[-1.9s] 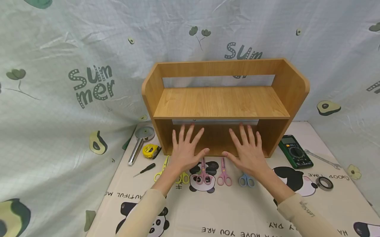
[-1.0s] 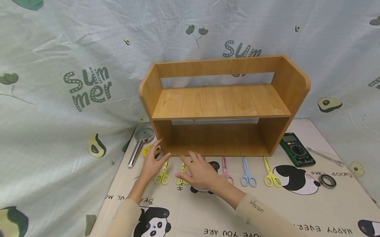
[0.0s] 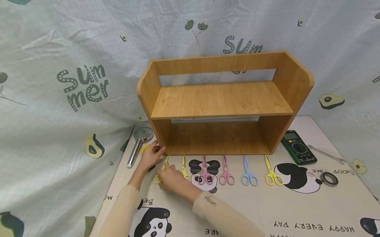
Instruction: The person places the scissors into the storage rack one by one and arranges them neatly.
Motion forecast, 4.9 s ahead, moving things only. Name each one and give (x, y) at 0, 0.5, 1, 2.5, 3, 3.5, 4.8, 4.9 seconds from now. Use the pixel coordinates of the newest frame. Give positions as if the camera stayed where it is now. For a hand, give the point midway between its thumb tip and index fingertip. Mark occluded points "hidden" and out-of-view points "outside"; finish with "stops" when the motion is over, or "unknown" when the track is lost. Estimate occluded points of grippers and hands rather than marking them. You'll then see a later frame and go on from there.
yellow scissors: (162, 171) (162, 171) (162, 171) (164, 177) (166, 180) (167, 164) (165, 103) (164, 103)
right hand: (156, 180) (156, 176) (157, 177) (159, 185) (162, 190) (164, 175) (162, 107) (161, 106)

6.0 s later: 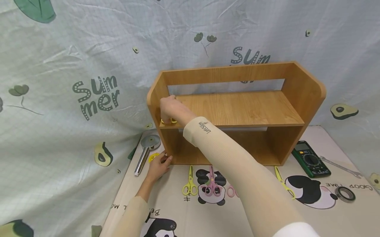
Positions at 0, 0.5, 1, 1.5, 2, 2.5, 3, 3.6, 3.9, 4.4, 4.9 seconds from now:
right hand: (167, 116) (168, 117) (168, 118) (169, 119) (169, 148) (177, 178) (184, 192) (186, 189) stops

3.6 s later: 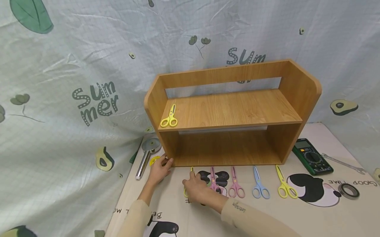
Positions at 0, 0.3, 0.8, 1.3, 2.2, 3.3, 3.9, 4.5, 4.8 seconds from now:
yellow scissors: (191, 184) (191, 184) (190, 182) (190, 182) (190, 182) (186, 179) (180, 155) (181, 120) (184, 110)
right hand: (186, 191) (185, 191) (186, 189) (185, 189) (183, 191) (186, 192) (179, 167) (180, 129) (182, 117)

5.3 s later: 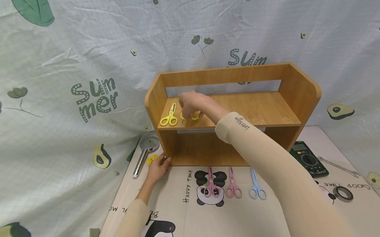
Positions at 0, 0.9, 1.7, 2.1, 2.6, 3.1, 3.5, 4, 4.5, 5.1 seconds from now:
right hand: (185, 113) (185, 117) (185, 117) (185, 117) (181, 116) (192, 157) (203, 188) (205, 193) stops

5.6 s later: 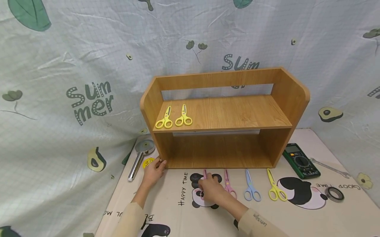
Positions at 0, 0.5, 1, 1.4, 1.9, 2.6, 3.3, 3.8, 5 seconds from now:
pink scissors: (205, 184) (205, 185) (204, 186) (204, 189) (205, 184) (206, 160) (199, 120) (202, 111) (203, 115)
right hand: (201, 194) (201, 195) (200, 197) (202, 199) (202, 198) (203, 175) (196, 129) (193, 116) (198, 120)

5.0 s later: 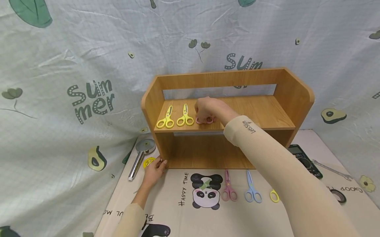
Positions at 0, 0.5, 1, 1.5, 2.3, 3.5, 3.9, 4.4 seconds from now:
right hand: (200, 120) (199, 120) (199, 115) (201, 132) (219, 186) (224, 194) stops

